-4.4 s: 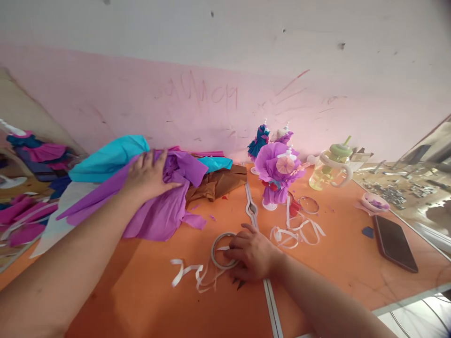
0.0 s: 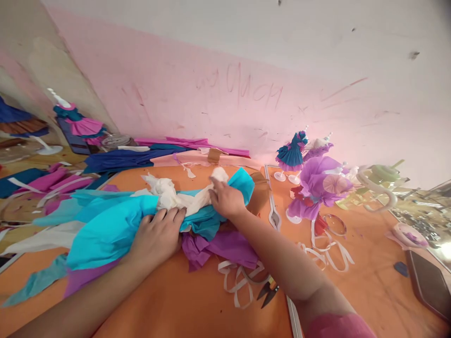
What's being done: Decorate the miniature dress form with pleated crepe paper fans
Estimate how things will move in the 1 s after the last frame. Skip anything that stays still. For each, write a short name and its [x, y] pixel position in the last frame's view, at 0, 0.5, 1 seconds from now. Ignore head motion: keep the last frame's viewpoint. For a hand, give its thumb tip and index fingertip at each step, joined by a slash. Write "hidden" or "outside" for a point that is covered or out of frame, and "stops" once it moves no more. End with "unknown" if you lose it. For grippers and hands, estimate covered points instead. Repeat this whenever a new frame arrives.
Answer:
turquoise crepe paper sheet: [130, 223] [126, 217] [127, 214]
left hand: [178, 226]/[188, 209] [194, 236]/[193, 203] [195, 224]/[195, 202]
right hand: [212, 195]/[212, 189] [216, 174]/[221, 159] [224, 161]/[224, 155]

